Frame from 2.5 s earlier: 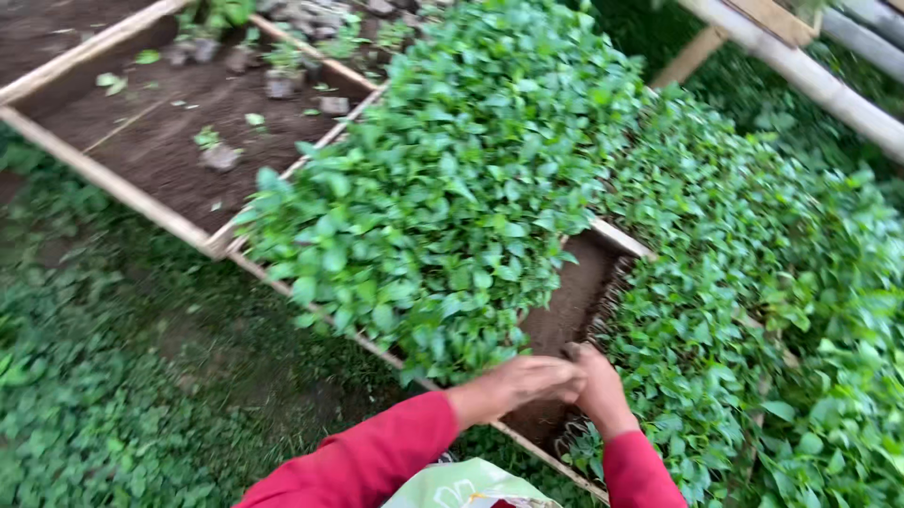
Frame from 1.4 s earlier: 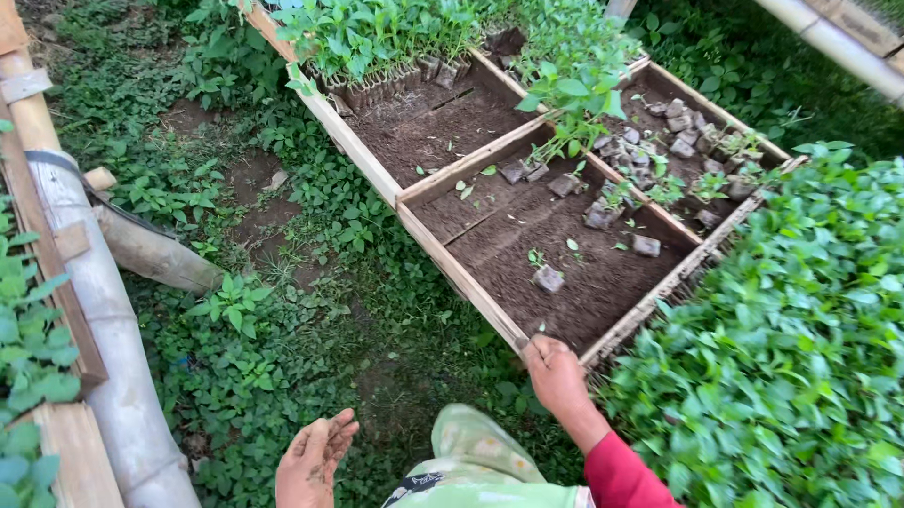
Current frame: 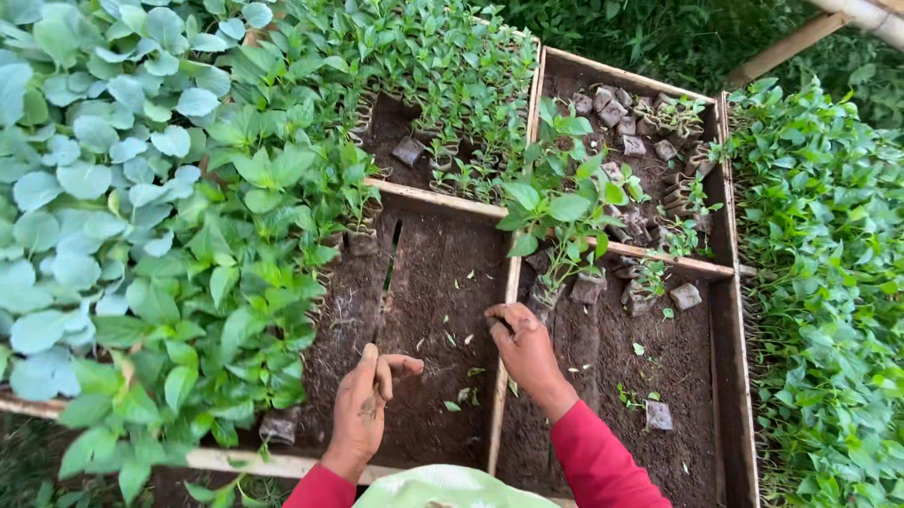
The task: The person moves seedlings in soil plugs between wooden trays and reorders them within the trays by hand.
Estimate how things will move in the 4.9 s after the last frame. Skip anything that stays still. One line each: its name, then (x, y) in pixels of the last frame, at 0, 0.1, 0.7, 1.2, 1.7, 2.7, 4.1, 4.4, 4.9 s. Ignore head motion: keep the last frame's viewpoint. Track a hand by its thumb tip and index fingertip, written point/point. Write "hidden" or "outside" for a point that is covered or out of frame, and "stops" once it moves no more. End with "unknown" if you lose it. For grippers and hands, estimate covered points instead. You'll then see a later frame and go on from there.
small seedling in grey soil plug: (408, 150) (408, 150) (408, 150) (414, 158) (487, 141) (507, 163) hidden hidden hidden
left hand: (371, 358)/(387, 406) (366, 334)/(379, 380) (379, 287)/(388, 325) (406, 276)/(411, 313) (419, 266)/(423, 302) (416, 264)/(421, 299) (402, 227)/(421, 226) (404, 223)/(426, 218) (414, 215)/(430, 207)
right hand: (496, 330)/(489, 323) (483, 303)/(474, 295) (423, 153)/(426, 155) (411, 173)/(410, 164) (498, 155)/(496, 150) (502, 169)/(499, 165) (499, 162)/(503, 149) (500, 169)/(501, 162) (469, 208)/(470, 207)

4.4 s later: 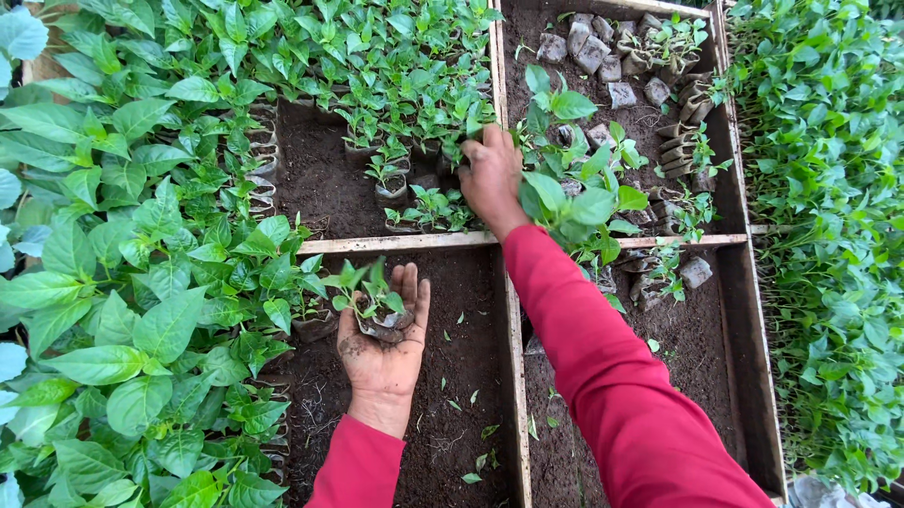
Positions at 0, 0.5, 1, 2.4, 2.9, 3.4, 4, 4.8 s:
bunch of seedlings in soil plugs: (379, 313) (399, 304) (381, 322) (378, 296) (364, 291) (376, 306) (386, 318) (529, 478)
left hand: (358, 298)/(385, 284) (370, 293)/(389, 275) (365, 312)/(386, 291) (351, 294)/(375, 273) (335, 289)/(372, 258) (343, 307)/(383, 272) (364, 315)/(390, 276) (485, 451)/(514, 458)
right hand: (464, 172)/(465, 164) (443, 272)/(445, 273) (449, 170)/(449, 167) (438, 198)/(428, 193) (431, 152)/(437, 125) (445, 147)/(433, 116) (475, 177)/(490, 136) (585, 491)/(576, 467)

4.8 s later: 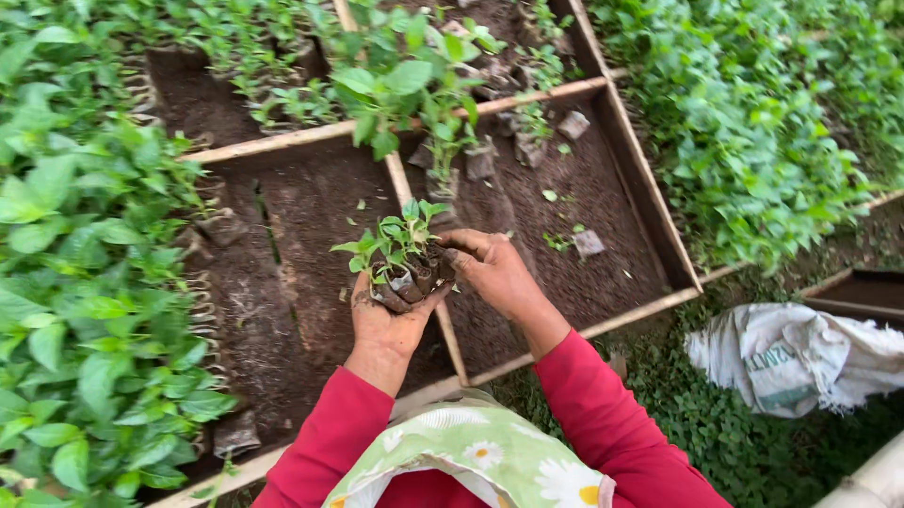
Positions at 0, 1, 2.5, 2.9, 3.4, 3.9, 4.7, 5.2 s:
bunch of seedlings in soil plugs: (405, 271) outside outside outside outside outside stops
left hand: (371, 267)/(393, 263) (692, 334)/(717, 334) (858, 195)/(876, 210) (899, 177)/outside (900, 180)/(884, 188) (881, 209)/(879, 205) (862, 224)/(860, 218) (870, 235)/(868, 226)
right hand: (446, 261)/(437, 247) (764, 383)/(768, 341) outside outside (847, 184)/(833, 158) (841, 185)/(816, 164) (842, 192)/(816, 188) (826, 189)/(816, 188)

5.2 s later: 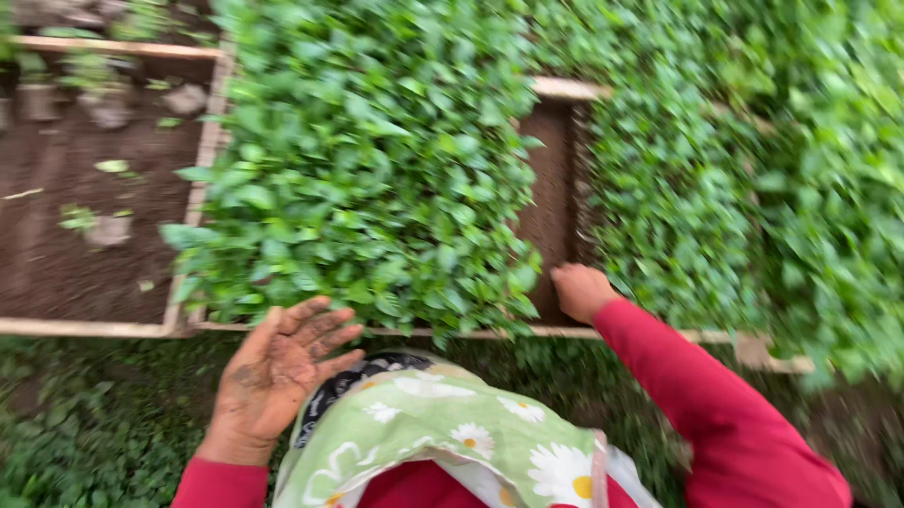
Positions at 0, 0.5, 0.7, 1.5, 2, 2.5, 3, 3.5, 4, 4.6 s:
left hand: (281, 314)/(330, 309) (170, 399)/(222, 376) (47, 466)/(110, 428) outside outside outside outside outside outside outside
right hand: (571, 296)/(563, 291) (572, 257)/(568, 223) (557, 226)/(560, 219) (37, 289)/(55, 291) outside outside outside outside outside outside

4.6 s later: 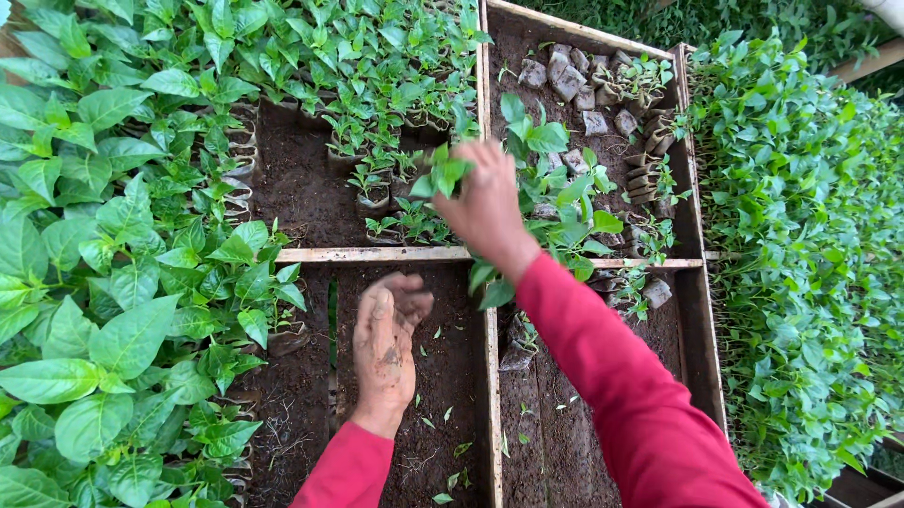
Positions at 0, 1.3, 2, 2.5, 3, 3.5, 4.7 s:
bunch of seedlings in soil plugs: (442, 183) (365, 288) (359, 314) (342, 313) (369, 308) (280, 305) (317, 321)
left hand: (382, 299)/(404, 286) (345, 284)/(358, 265) (324, 304)/(356, 292) (308, 314)/(343, 281) (333, 300)/(355, 284) (228, 303)/(258, 262) (280, 326)/(304, 283)
right hand: (430, 192)/(444, 180) (424, 241)/(404, 245) (443, 149)/(431, 147) (438, 126)/(431, 121) (428, 276)/(422, 273) (345, 192)/(333, 188) (379, 290)/(364, 282)

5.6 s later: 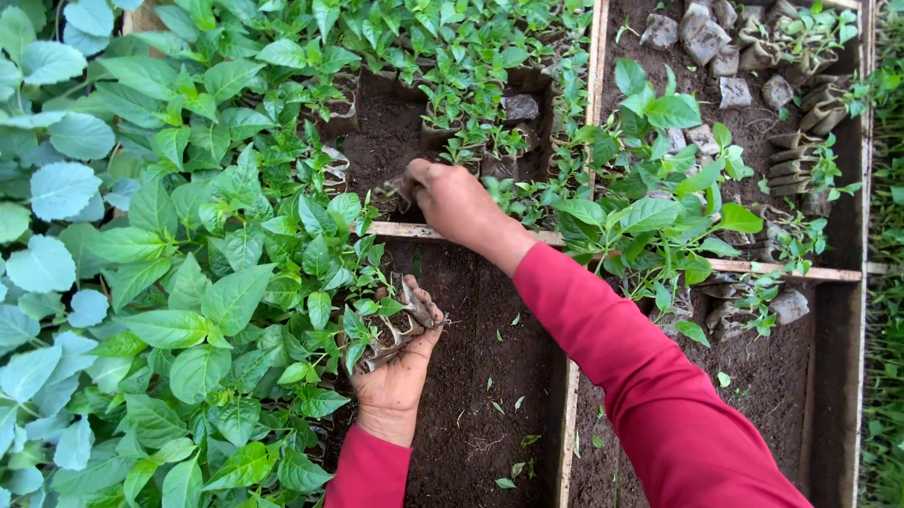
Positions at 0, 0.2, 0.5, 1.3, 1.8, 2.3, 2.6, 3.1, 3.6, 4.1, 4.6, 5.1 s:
bunch of seedlings in soil plugs: (388, 325) (389, 319) (393, 306) (542, 495) outside outside outside outside outside outside outside outside
brown wrapped soil plug: (391, 196) (409, 189) (409, 189) (409, 189) (409, 189) hidden hidden hidden hidden hidden hidden hidden
long-stemmed seedling in soil plug: hidden hidden hidden (497, 501) outside outside outside outside outside outside outside outside
left hand: (351, 317)/(386, 295) (347, 318)/(381, 292) (348, 311)/(389, 269) (493, 473)/(525, 450) outside outside outside outside outside outside outside outside
right hand: (430, 192)/(416, 186) (450, 150)/(443, 142) (460, 148)/(452, 144) outside/(594, 476) outside outside outside outside outside outside outside outside

